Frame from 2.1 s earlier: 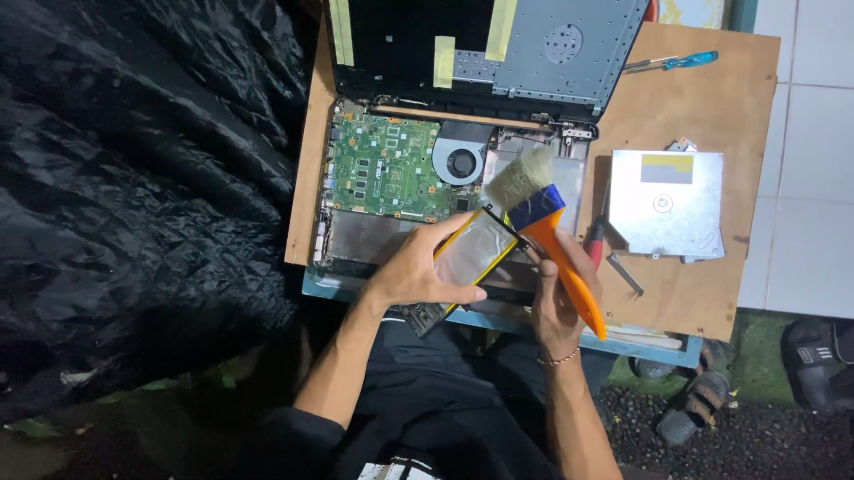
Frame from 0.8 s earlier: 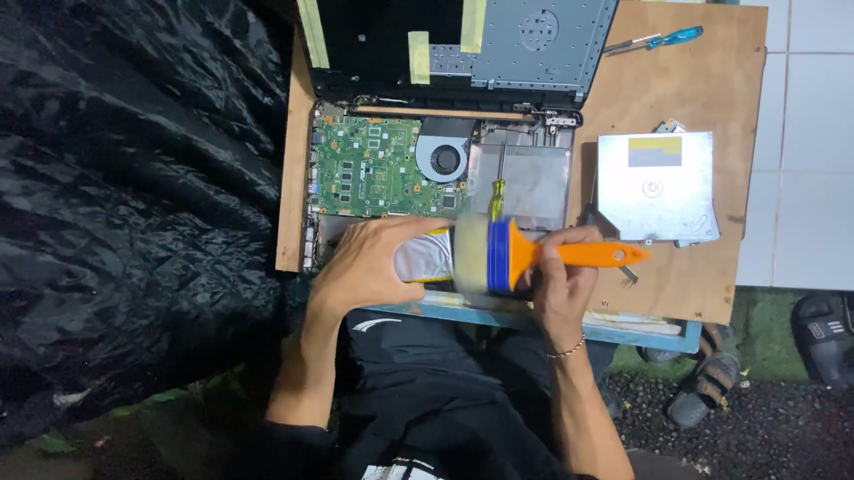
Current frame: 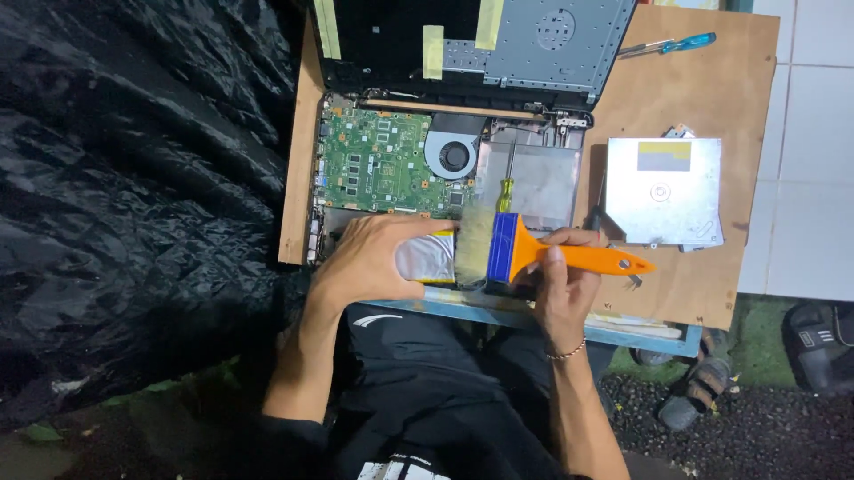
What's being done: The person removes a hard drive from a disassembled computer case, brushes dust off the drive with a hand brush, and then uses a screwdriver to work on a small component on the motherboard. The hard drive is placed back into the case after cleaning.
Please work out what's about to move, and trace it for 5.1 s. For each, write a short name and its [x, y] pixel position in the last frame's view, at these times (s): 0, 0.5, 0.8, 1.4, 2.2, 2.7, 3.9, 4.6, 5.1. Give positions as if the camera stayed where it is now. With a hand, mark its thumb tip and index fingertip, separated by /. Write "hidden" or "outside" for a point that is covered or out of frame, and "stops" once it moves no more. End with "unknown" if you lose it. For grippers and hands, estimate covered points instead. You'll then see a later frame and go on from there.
silver battery pack with yellow edges: [419, 257] [412, 255] [415, 238] [421, 246] [422, 238] [423, 246] [421, 225] [453, 224] [444, 205]
orange-handled paintbrush: [528, 251] [540, 261] [551, 257] [535, 259] [515, 263] [515, 263] [546, 230] [600, 241] [585, 238]
left hand: [409, 285]/[452, 226] [413, 289]/[451, 222] [430, 269]/[431, 199] [450, 269]/[425, 207] [433, 211]/[416, 178] [437, 221]/[420, 190] [400, 209]/[368, 185] [418, 223]/[414, 198] [419, 218]/[406, 180]
right hand: [552, 247]/[545, 241] [572, 253]/[563, 251] [587, 261]/[579, 256] [569, 256]/[567, 252] [538, 253]/[529, 246] [539, 253]/[529, 248] [539, 277]/[549, 233] [520, 246]/[538, 270] [571, 297]/[554, 259]

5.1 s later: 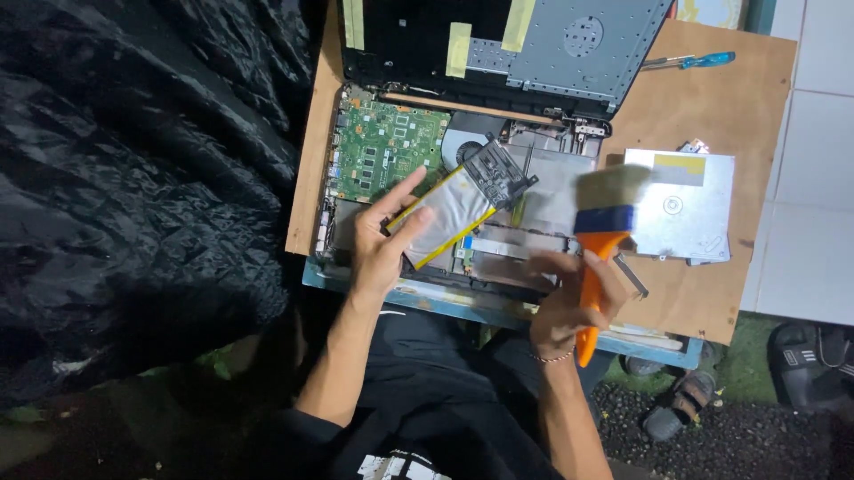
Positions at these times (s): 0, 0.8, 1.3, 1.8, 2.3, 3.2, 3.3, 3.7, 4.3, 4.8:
silver battery pack with yellow edges: [458, 204] [452, 197] [446, 196] [454, 201] [461, 229] [446, 224] [447, 224] [442, 231] [443, 266] [418, 263]
orange-handled paintbrush: [600, 245] [531, 259] [510, 275] [533, 256] [625, 228] [567, 218] stops
left hand: [432, 216]/[421, 176] [432, 213]/[422, 179] [430, 212]/[414, 186] [440, 218]/[424, 191] [446, 227]/[446, 198] [410, 204]/[410, 186] [412, 205]/[409, 186] [414, 208]/[411, 188] [420, 213]/[439, 203] [351, 193]/[380, 182]
right hand: [585, 303]/[566, 264] [567, 261]/[534, 252] [520, 270]/[503, 271] [576, 258]/[540, 253] [625, 256]/[632, 239] [531, 295]/[543, 233] [548, 295]/[542, 235] [589, 289]/[549, 238] [476, 293]/[470, 226] [455, 293]/[460, 238]

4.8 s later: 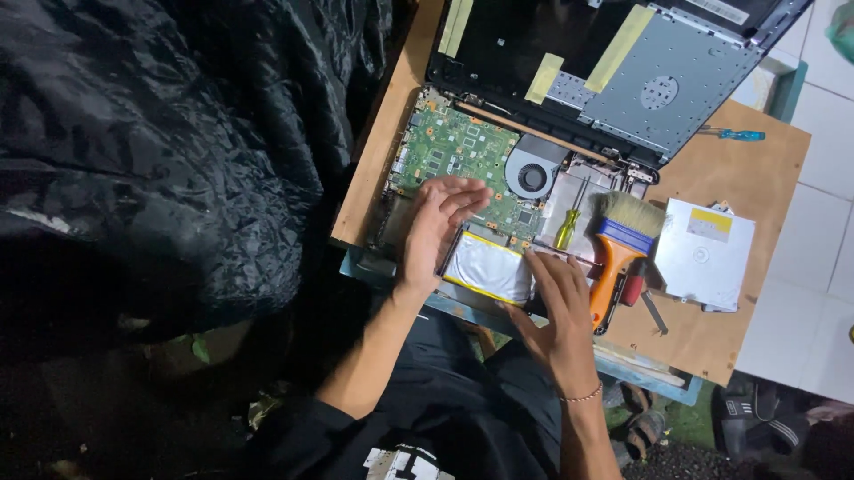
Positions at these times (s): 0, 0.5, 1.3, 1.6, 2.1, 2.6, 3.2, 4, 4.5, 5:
silver battery pack with yellow edges: [498, 269] [495, 265] [439, 244] [431, 236] [446, 244] stops
silver optical drive with yellow label: [705, 253] [705, 253] [705, 253] [705, 253] [705, 253] [705, 253] [705, 253] [706, 252] [652, 254] [620, 248]
left hand: [432, 191]/[462, 186] [409, 220]/[405, 197] [361, 241]/[368, 215] [358, 243]/[373, 216] [370, 245]/[385, 221] [468, 266]/[460, 246] [509, 264]/[501, 237] [504, 257]/[494, 233] stops
right hand: [506, 304]/[528, 252] [503, 300]/[527, 253] [451, 277]/[462, 229] [447, 271]/[448, 238] [506, 278]/[510, 263] [516, 282]/[517, 268] [535, 313]/[542, 295] [659, 269]/[796, 259] [602, 286]/[719, 269] [569, 275]/[670, 265]

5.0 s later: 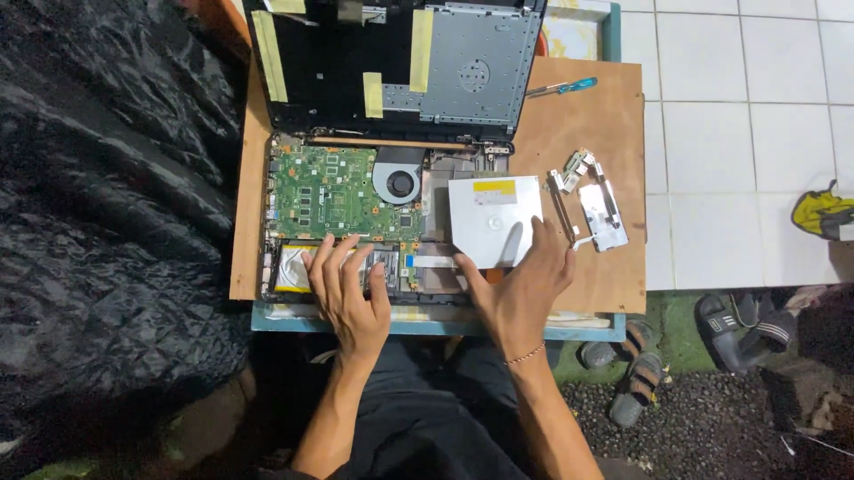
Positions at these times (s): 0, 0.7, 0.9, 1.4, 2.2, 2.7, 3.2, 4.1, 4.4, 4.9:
silver optical drive with yellow label: [495, 221] [496, 221] [496, 221] [496, 221] [496, 221] [496, 221] [498, 221] [584, 198] stops
U-shaped metal drive bracket: [583, 209] [582, 194] [608, 189] [444, 261] [438, 240] [438, 240] [438, 240] [438, 240] [438, 240] [441, 248]
small green circuit board with ports: [575, 169] [575, 169] [575, 169] [575, 169] [574, 156] [601, 149] [619, 171] [649, 206] [644, 208] [478, 262]
left hand: [380, 263]/[372, 249] [378, 264]/[374, 253] [377, 265]/[376, 254] [412, 291]/[380, 267] [405, 275]/[406, 271] [402, 270]/[403, 266] [402, 271]/[404, 266] [400, 270]/[405, 270] [405, 271]/[406, 270] [408, 276]/[412, 271]
right hand: [458, 261]/[534, 223] [572, 216]/[580, 224] [596, 210]/[603, 219] [483, 276]/[490, 269] [553, 151]/[595, 149] [594, 149]/[600, 143] [526, 211]/[538, 215] [623, 196]/[629, 205] [620, 198]/[634, 208] [464, 275]/[453, 253]

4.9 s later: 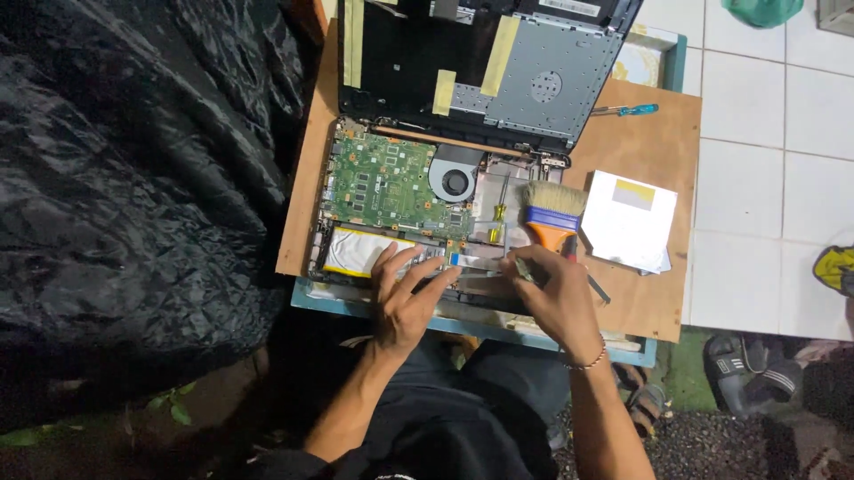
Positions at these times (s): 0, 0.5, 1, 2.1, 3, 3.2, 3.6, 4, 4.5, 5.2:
U-shaped metal drive bracket: [491, 251] [634, 222] stops
small green circuit board with ports: [524, 269] [685, 254] [679, 265] [471, 249] [457, 250] [460, 247] [459, 244] [451, 247] [445, 240] [442, 243]
yellow-handled screwdriver: [499, 215] [499, 215] [499, 215] [499, 215] [499, 215] [500, 210] [509, 213] [513, 231] [517, 242] [525, 258]
left hand: [453, 274]/[460, 270] [458, 274]/[451, 257] [460, 273]/[453, 260] [473, 262]/[478, 230] [453, 251]/[453, 220] [457, 250]/[455, 220] [458, 249]/[449, 221] [463, 247]/[455, 237] [453, 239]/[437, 243] [453, 236]/[436, 240]
right hand: [509, 280]/[501, 257] [668, 242]/[669, 241] [659, 249]/[677, 259] [485, 258]/[492, 236] [510, 225]/[518, 219] [489, 229]/[507, 223] [512, 231]/[522, 203] [519, 242]/[510, 231] [511, 254]/[502, 232] [518, 251]/[504, 241]

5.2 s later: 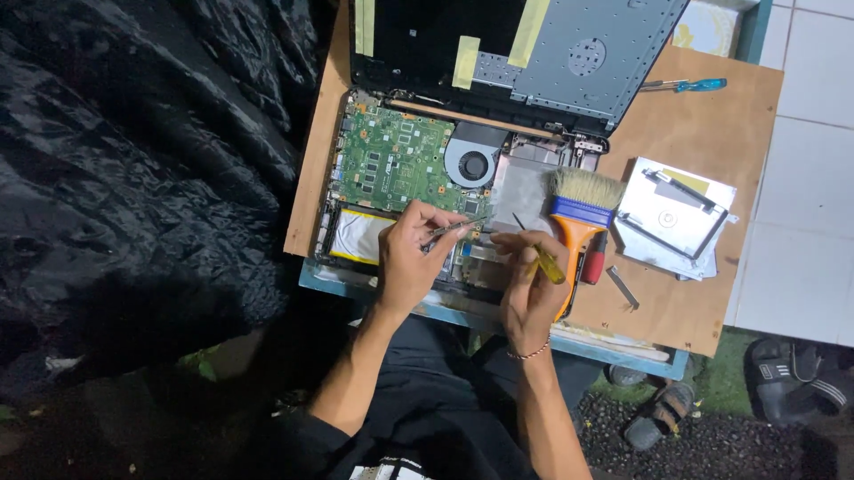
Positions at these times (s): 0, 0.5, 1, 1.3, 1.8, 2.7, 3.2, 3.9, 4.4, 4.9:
yellow-handled screwdriver: [542, 256] [530, 264] [512, 253] [519, 257] [536, 254] [519, 262] [510, 263] [511, 265] [523, 261] [528, 263]
left hand: [463, 227]/[445, 230] [464, 232]/[446, 238] [472, 242]/[462, 230] [470, 234]/[474, 231] [470, 231]/[462, 231] [464, 231]/[459, 232] stops
right hand: [533, 249]/[519, 237] [516, 246]/[500, 233] [488, 238]/[493, 232] [507, 236]/[504, 228] [534, 254]/[519, 240] [506, 255]/[506, 249] [493, 257]/[496, 249] [496, 257]/[498, 250] [511, 253]/[512, 247] [516, 254]/[516, 247]

